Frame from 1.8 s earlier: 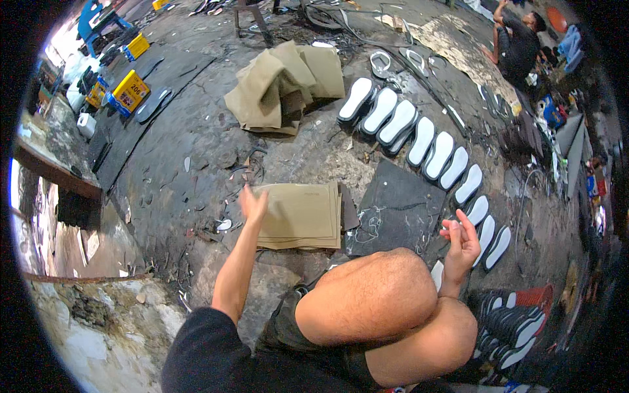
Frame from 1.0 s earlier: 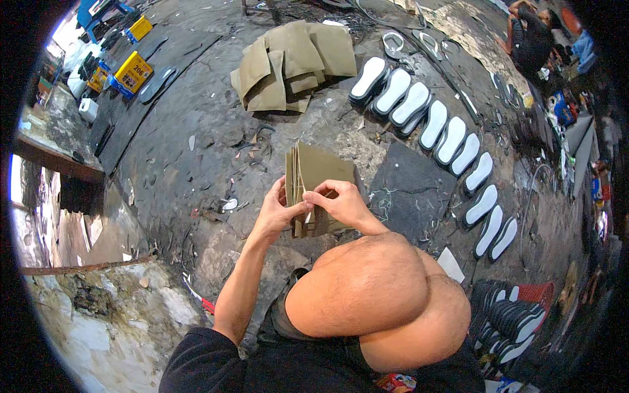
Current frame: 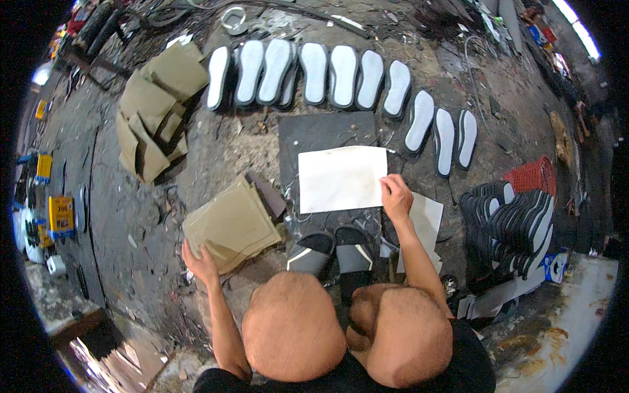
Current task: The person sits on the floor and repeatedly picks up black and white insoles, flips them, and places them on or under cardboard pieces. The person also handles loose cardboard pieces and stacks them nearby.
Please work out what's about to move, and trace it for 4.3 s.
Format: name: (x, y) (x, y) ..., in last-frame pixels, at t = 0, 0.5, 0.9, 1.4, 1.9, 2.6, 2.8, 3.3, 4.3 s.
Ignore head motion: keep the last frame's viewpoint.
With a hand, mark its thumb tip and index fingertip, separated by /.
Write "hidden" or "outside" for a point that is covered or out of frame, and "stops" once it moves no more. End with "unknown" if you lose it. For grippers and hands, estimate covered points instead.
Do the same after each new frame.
black and white insole: (274, 71) (274, 71) (291, 61) (296, 64) (314, 66) (291, 44) (259, 3) (278, 193) (384, 193)
black and white insole: hidden hidden hidden (288, 69) (301, 69) (279, 52) (244, 10) (266, 206) (213, 224)
stack of black and white insoles: (278, 77) (278, 77) (288, 72) (276, 66) (284, 61) (290, 81) (286, 74) (291, 78) (291, 78)
left hand: (201, 243)/(188, 236) (293, 118)/(280, 94) (287, 107)/(262, 75) (279, 99)/(279, 93) (276, 81)/(280, 82) (285, 37)/(290, 49) outside/(261, 5) (279, 234)/(267, 214) (249, 253)/(240, 237)
right hand: (383, 184)/(383, 179) (334, 108)/(335, 95) (273, 87)/(300, 78) (287, 79)/(286, 85) (302, 73)/(292, 84) (291, 106)/(288, 91) (290, 102)/(288, 84) (292, 253)/(287, 213) (353, 213)/(357, 194)

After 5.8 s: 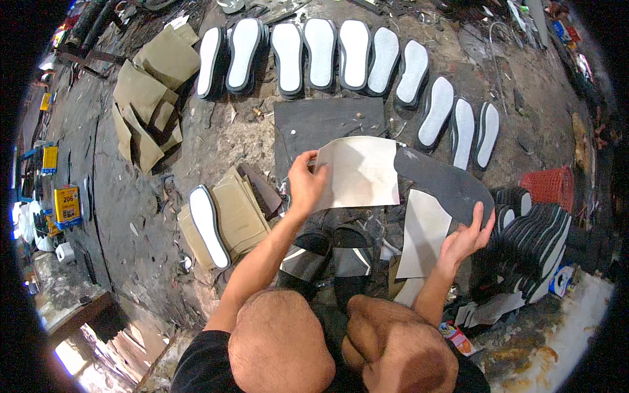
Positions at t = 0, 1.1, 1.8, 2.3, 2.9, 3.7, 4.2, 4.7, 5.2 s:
tan sheet with white back: (358, 173) (333, 190) (333, 190) (340, 189) (338, 146) (333, 144) (348, 161) (332, 159) (328, 172)
black and white insole: (444, 187) (335, 169) (336, 168) (342, 166) hidden hidden hidden (318, 182) (324, 191)
black and white insole: (208, 227) (208, 227) (208, 227) (208, 227) (208, 227) (208, 227) (208, 227) (208, 227) (305, 224)
left hand: (333, 166)/(317, 152) (291, 169)/(283, 162) (291, 168)/(284, 160) (298, 167)/(301, 145) (301, 208)/(271, 163) (335, 220)/(332, 201) (312, 221)/(312, 207) (300, 243)/(290, 203) (266, 256)/(281, 236)
right hand: (480, 204)/(489, 200) (376, 172)/(385, 160) (377, 174)/(388, 161) (376, 177)/(386, 166) (351, 158)/(357, 141) (359, 182)/(354, 171) (418, 130)/(411, 119) (346, 196)/(352, 178) (355, 204)/(362, 171)

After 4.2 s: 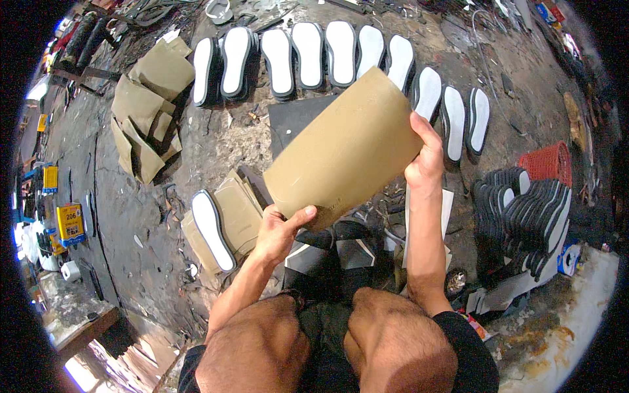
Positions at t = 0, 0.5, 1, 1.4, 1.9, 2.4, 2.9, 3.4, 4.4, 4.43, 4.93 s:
tan sheet with white back: (344, 150) (330, 152) (327, 165) (327, 165) (327, 165) (326, 168) (314, 161) (288, 200) (320, 201) (320, 199) (321, 213)
black and white insole: (212, 231) (212, 231) (307, 219) (330, 155) (329, 155) (326, 154) (316, 167) hidden hidden hidden hidden
left hand: (314, 211)/(313, 199) (303, 237)/(291, 197) (270, 253)/(285, 232) (289, 155)/(282, 146) (294, 161)/(283, 147) (294, 161)/(282, 147) (249, 146)/(267, 151) (226, 107)/(258, 125) (300, 226)/(295, 196) (302, 224)/(296, 192) (312, 173)/(315, 171)
right hand: (410, 116)/(402, 107) (346, 187)/(350, 170) (355, 194)/(359, 161) (374, 155)/(382, 144) (369, 156)/(376, 145) (369, 157)/(385, 145) (358, 183)/(365, 169) (302, 177)/(307, 142) (330, 182)/(347, 171) (330, 181)/(347, 166) (333, 181)/(336, 169)

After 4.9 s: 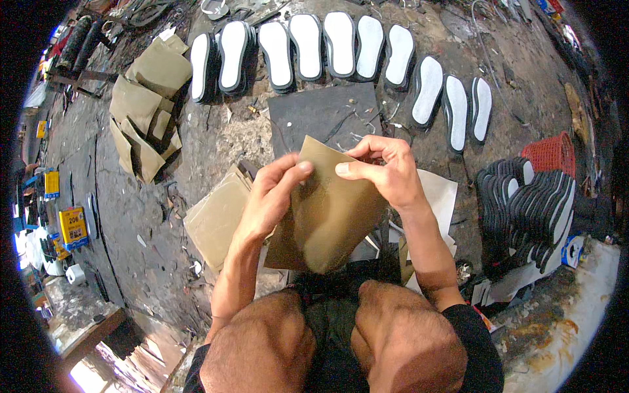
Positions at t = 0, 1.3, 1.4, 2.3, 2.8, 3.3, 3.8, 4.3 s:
tan sheet with white back: (324, 206) (284, 191) (212, 139) (118, 113) stops
tan sheet with white back: hidden hidden hidden (229, 197) (234, 202) (234, 196) (226, 218) (255, 195)
stack of tan sheets: (220, 216) (220, 216) (220, 216) (222, 221) (221, 226) (223, 221) (220, 230) (211, 231)
left hand: (315, 165)/(317, 163) (212, 141)/(219, 143) (143, 153)/(152, 147) (202, 251)/(191, 233) (217, 249)/(199, 232) (230, 246)/(209, 227) (203, 257)/(182, 242) (199, 252)/(199, 247)
right hand: (336, 173)/(339, 161) (333, 137)/(339, 96) (354, 122)/(362, 89) (224, 251)/(215, 237) (239, 236)/(232, 220) (238, 253)/(235, 231) (250, 234)/(261, 215) (274, 202)/(279, 200)

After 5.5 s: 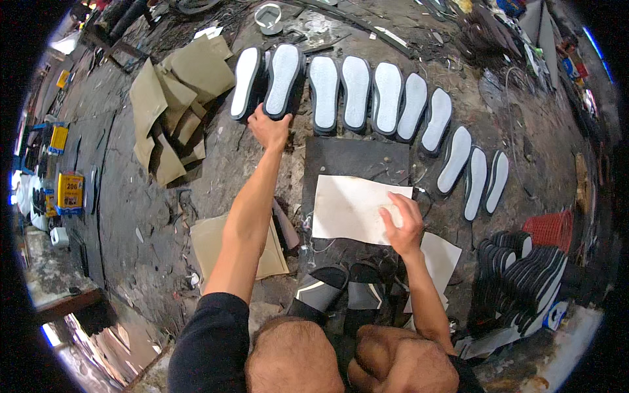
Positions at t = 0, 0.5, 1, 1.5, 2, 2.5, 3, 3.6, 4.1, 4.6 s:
tan sheet with white back: (360, 209) (357, 208) (357, 208) (357, 208) (357, 208) (367, 194) (368, 214) (362, 201) stops
black and white insole: (282, 81) (303, 82) (317, 47) (302, 230) (444, 209) (492, 241) (459, 238) (357, 222) stops
black and white insole: hidden (297, 90) (307, 48) (288, 247) (267, 252) stops
stack of black and white insoles: (283, 87) (296, 98) (286, 112) stops
left hand: (290, 116)/(260, 104) (310, 126)/(287, 102) (293, 148)/(269, 129) (284, 263)/(278, 239) (322, 251)/(325, 226) (364, 186)/(368, 184) (383, 204)/(385, 190) (318, 220)/(306, 214) (318, 221)/(307, 214) (317, 221)/(310, 207)
right hand: (382, 209)/(391, 193) (284, 117)/(312, 90) (313, 65)/(323, 58) (314, 271)/(314, 234) (436, 250)/(446, 218) (476, 261)/(490, 243) (435, 243)/(448, 230) (393, 232)/(403, 219) stops

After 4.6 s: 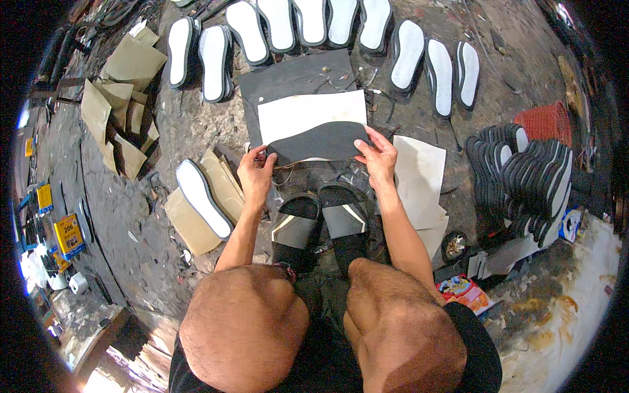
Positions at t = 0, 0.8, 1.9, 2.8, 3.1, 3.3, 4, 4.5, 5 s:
tan sheet with white back: (313, 120) (335, 159) (330, 108) (289, 157) (299, 152) (307, 144) (308, 139) stops
black and white insole: (317, 143) hidden hidden (286, 132) (284, 141) (290, 129) (303, 125) stops
black and white insole: (203, 198) (203, 198) (203, 198) (254, 191) (359, 126) (364, 117) (314, 154) (315, 153) (320, 158)
left hand: (274, 156)/(264, 145) (291, 156)/(309, 153) (300, 137)/(319, 129) (234, 227)/(239, 215) (272, 181)/(257, 161) (262, 160)/(252, 139) (281, 174)/(270, 164) (282, 174)/(270, 165) (283, 178)/(275, 167)
right hand: (356, 142)/(364, 127) (377, 129)/(380, 101) (360, 134)/(384, 89) (329, 154)/(336, 113) (418, 114)/(426, 100) (422, 112)/(429, 98) (356, 137)/(362, 121) (354, 135)/(359, 120) (359, 136)/(379, 126)

